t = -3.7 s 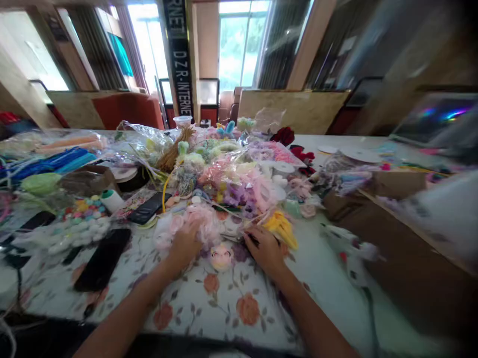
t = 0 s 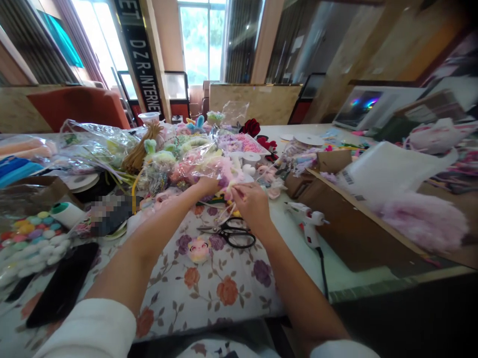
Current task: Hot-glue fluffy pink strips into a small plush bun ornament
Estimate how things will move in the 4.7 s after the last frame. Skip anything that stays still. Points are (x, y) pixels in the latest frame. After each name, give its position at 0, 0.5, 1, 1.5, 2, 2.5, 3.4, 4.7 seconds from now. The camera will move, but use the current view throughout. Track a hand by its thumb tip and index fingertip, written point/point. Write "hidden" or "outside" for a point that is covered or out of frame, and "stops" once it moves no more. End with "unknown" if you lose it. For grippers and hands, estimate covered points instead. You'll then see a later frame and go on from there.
small plush doll-face bun: (198, 250) (198, 250) (187, 249) (182, 243) (178, 239) stops
fluffy pink strip: hidden hidden hidden hidden hidden hidden (219, 191) (229, 254)
pale yellow and pink fluffy strip: (230, 197) (247, 207) (229, 203) (233, 207) (227, 224) (220, 220) (224, 206) (224, 206)
black-handled scissors: (230, 233) (230, 233) (220, 230) (232, 213) stops
left hand: (222, 185)/(222, 179) (210, 241)/(216, 225) (190, 251)/(196, 237) (187, 243)/(191, 232) (219, 228)/(224, 220) (204, 215)/(204, 219) (215, 176)/(215, 178) (214, 239)/(217, 240)
right hand: (234, 189)/(230, 190) (262, 194)/(254, 207) (220, 236)/(220, 217) (237, 198)/(232, 205) (235, 213)/(244, 228) (234, 223)/(241, 232) (230, 212)/(232, 217) (230, 220)/(231, 222)

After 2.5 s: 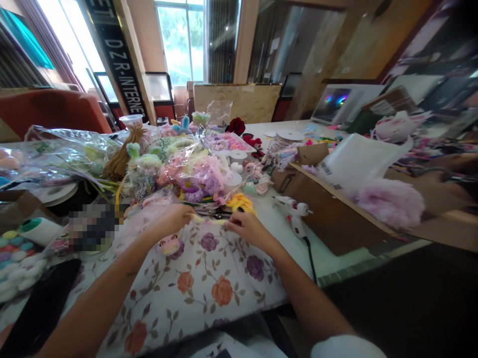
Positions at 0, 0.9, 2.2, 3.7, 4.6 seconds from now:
small plush doll-face bun: (170, 245) (170, 245) (170, 245) (170, 245) (180, 251)
fluffy pink strip: hidden (207, 191) (222, 253) (208, 239) (208, 240)
pale yellow and pink fluffy strip: (209, 220) (211, 206) stops
left hand: (194, 217)/(194, 221) (201, 177)/(202, 178) (205, 240)/(209, 240) (161, 254)/(157, 241) (183, 255)/(183, 236)
right hand: (225, 222)/(232, 230) (221, 211)/(223, 216) (221, 219)/(221, 221) (216, 225)/(212, 226) (194, 216)/(194, 217)

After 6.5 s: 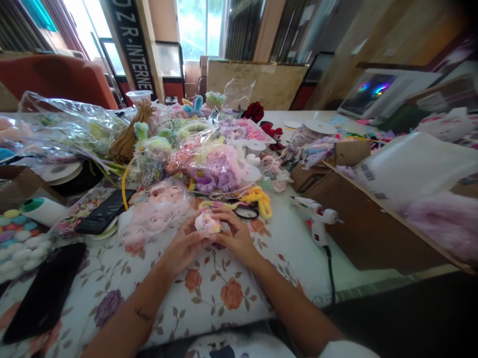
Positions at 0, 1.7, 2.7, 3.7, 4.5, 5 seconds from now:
small plush doll-face bun: (208, 223) (182, 210) stops
white hot glue gun: (318, 218) (225, 229) hidden (224, 238) stops
left hand: (205, 230)/(205, 208) (177, 212)/(175, 209) (182, 214)/(175, 203) (182, 215)/(176, 204) (181, 214)/(176, 206) (181, 214)/(177, 208)
right hand: (210, 238)/(211, 218) (216, 242)/(212, 254) unknown

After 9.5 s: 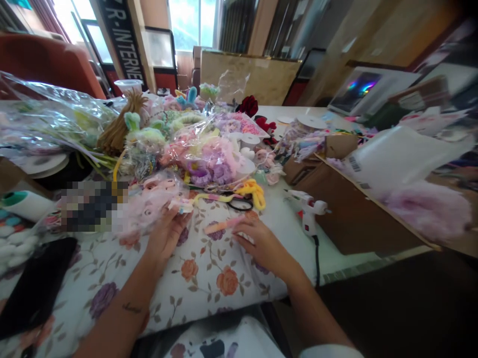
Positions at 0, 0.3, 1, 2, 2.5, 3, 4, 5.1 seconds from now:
small plush doll-face bun: (180, 205) (179, 206) (181, 208) (187, 212) (188, 213) (188, 213) (189, 213) (192, 210)
fluffy pink strip: (223, 226) (208, 234) (209, 218) (199, 210) (199, 213) (199, 213) (199, 214) (202, 221)
left hand: (177, 206)/(174, 200) (177, 205)/(173, 201) (182, 207)/(176, 202) (195, 214)/(184, 207) (196, 216)/(184, 207) (197, 216)/(185, 207) (197, 215)/(186, 207) (187, 209)/(187, 201)
right hand: (239, 232)/(235, 234) (208, 228)/(209, 234) (216, 210)/(218, 213) (204, 212)/(205, 217) (203, 211)/(205, 217) (203, 213)/(203, 216) (202, 213)/(204, 218) (201, 225)/(199, 224)

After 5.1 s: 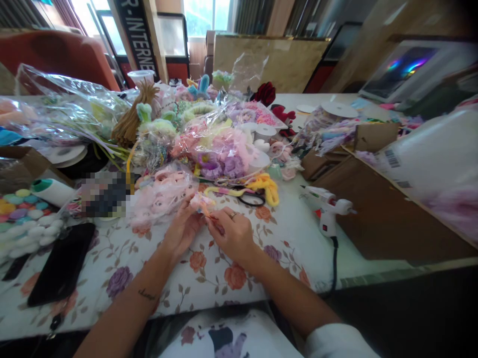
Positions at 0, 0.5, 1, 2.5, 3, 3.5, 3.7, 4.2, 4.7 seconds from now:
small plush doll-face bun: (202, 204) (202, 206) (204, 208) (205, 209) (205, 209) (203, 209) (203, 209) (208, 212) (209, 219)
fluffy pink strip: (211, 216) (208, 218) (213, 217) (214, 220) (214, 218) (216, 220) (216, 220) (218, 224) (211, 231)
left hand: (197, 202)/(197, 194) (198, 203)/(198, 195) (198, 204)/(202, 198) (200, 209)/(203, 205) (200, 207)/(203, 199) (209, 219)/(204, 199) (207, 219)/(206, 208) (203, 218)/(209, 204) (200, 206)/(210, 207)
right hand: (210, 219)/(208, 218) (209, 222)/(206, 218) (212, 217)/(214, 221) (212, 220)/(216, 224) (211, 215)/(220, 223) (210, 219)/(221, 227) (209, 218)/(224, 227) (208, 222)/(215, 203) (204, 230)/(217, 213)

